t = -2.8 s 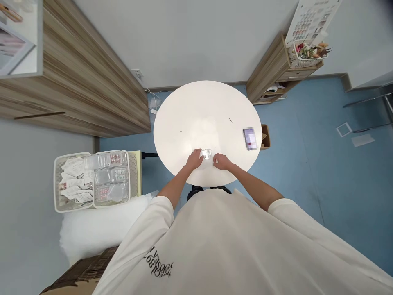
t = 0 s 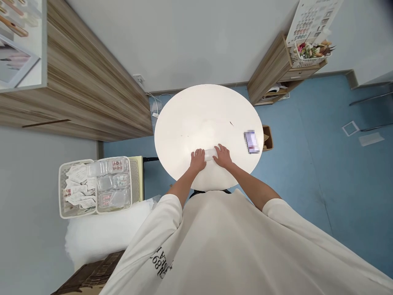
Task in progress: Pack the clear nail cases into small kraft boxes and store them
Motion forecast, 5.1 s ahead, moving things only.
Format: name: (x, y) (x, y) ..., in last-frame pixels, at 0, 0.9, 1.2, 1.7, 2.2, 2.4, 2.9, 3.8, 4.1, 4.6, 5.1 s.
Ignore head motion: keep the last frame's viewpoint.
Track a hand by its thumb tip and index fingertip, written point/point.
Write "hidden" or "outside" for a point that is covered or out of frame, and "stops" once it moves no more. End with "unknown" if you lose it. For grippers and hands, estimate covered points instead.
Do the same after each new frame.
white bubble wrap sheet: (208, 145) (206, 146) (207, 146) (206, 145) (205, 148) (205, 147) (205, 149) (202, 148) (199, 147) (198, 148) (203, 147)
left hand: (204, 161)/(205, 150) (205, 163)/(206, 161) (202, 161)/(205, 153) (202, 161)/(205, 149) (204, 164)/(205, 154) (204, 165)/(205, 154) (205, 167)/(212, 157) (203, 166)/(207, 155) (195, 165)/(196, 156) (196, 163)/(191, 162) (202, 162)/(199, 158)
right hand: (214, 156)/(215, 148) (210, 164)/(211, 161) (213, 160)/(215, 152) (217, 161)/(217, 151) (217, 166)/(216, 154) (221, 163)/(221, 152) (216, 159)/(221, 157) (209, 163)/(208, 159) (208, 161)/(207, 158) stops

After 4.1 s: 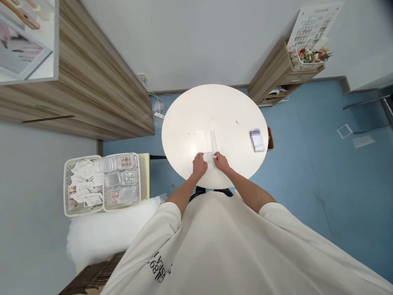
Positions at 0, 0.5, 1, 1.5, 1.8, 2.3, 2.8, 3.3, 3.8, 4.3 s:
white bubble wrap sheet: (206, 145) (205, 146) (210, 144) (212, 144) (214, 144) (214, 144) (214, 149) stops
left hand: (203, 163)/(204, 153) (203, 160)/(198, 159) (209, 160)/(207, 156) (214, 159)/(212, 155) (211, 159)/(213, 154) (209, 164)/(214, 153) (212, 167)/(214, 159) (212, 162)/(214, 161) (210, 158)/(209, 150) (209, 159)/(211, 149)

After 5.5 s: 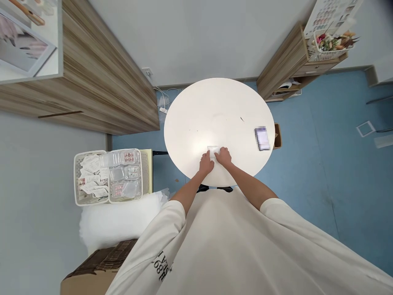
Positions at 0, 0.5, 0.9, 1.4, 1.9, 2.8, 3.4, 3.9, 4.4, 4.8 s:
white bubble wrap sheet: (213, 152) (205, 151) (187, 142) (184, 141) stops
brown kraft box blank: (92, 284) (92, 284) (92, 284) (92, 284) (92, 284) (92, 284) (92, 284) (102, 277) (100, 277) (85, 287)
left hand: (212, 161)/(209, 151) (205, 162)/(201, 151) (187, 156)/(184, 145) (184, 156)/(185, 144) (190, 163)/(188, 150) (190, 221)/(183, 208) (129, 294)/(125, 286) outside outside outside
right hand: (216, 153)/(220, 150) (208, 154)/(212, 154) (189, 145)/(192, 145) (194, 145)/(193, 143) (207, 156)/(205, 155) (202, 206)/(198, 204) (141, 268)/(137, 267) (127, 286)/(122, 282) (122, 287)/(126, 280) outside

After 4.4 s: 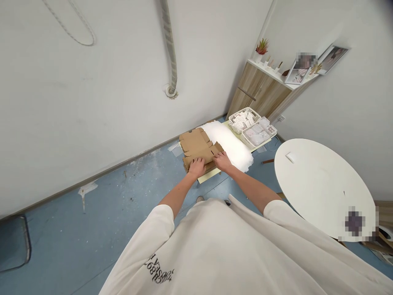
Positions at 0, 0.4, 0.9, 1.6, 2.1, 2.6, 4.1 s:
brown kraft box blank: (200, 147) (204, 141) (243, 140) (317, 188) (321, 190) (318, 182) (311, 182)
left hand: (204, 165)/(204, 162) (205, 157)/(209, 150) (245, 160)/(249, 149) (320, 204)/(321, 199) (317, 199)/(321, 197) (307, 187)/(311, 187) (306, 185)/(305, 186)
right hand: (216, 161)/(214, 161) (217, 154)/(214, 147) (253, 158)/(252, 147) (322, 209)/(323, 197) (325, 208)/(322, 200) (320, 198)/(316, 194) (322, 191)/(319, 191)

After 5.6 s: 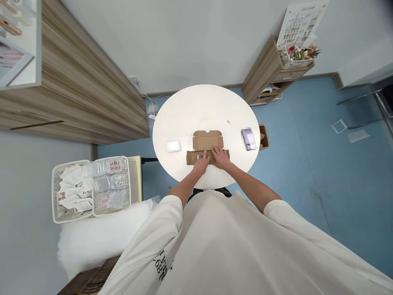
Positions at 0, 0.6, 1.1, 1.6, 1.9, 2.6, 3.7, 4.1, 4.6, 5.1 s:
brown kraft box blank: (208, 148) (207, 150) (207, 151) (208, 151) (208, 151) (219, 148) (215, 147) stops
left hand: (205, 166)/(209, 158) (198, 167)/(204, 157) (191, 166)/(192, 155) (191, 166)/(195, 157) (192, 166)/(195, 157) (195, 163)/(198, 155) (208, 162)/(211, 156) (210, 163)/(212, 156) (202, 163)/(207, 152) (199, 158)/(202, 152)
right hand: (212, 163)/(211, 150) (211, 165)/(209, 150) (210, 167)/(209, 152) (209, 167)/(209, 152) (209, 169)/(209, 152) (211, 169)/(211, 157) (213, 149)/(216, 137) (213, 164)/(214, 144) (213, 165)/(214, 143) unknown

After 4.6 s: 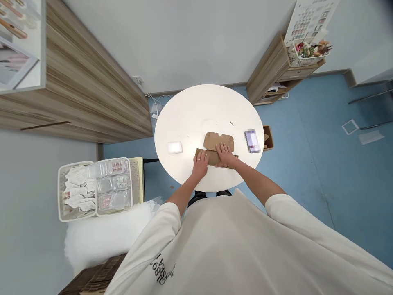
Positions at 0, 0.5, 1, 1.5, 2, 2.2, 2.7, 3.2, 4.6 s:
left hand: (204, 165)/(208, 155) (201, 160)/(204, 154) (211, 160)/(208, 151) (208, 159)/(208, 157) (208, 159)/(206, 156) (207, 159)/(205, 160) (205, 159)/(205, 162) (209, 168)/(213, 153) (204, 168)/(207, 154)

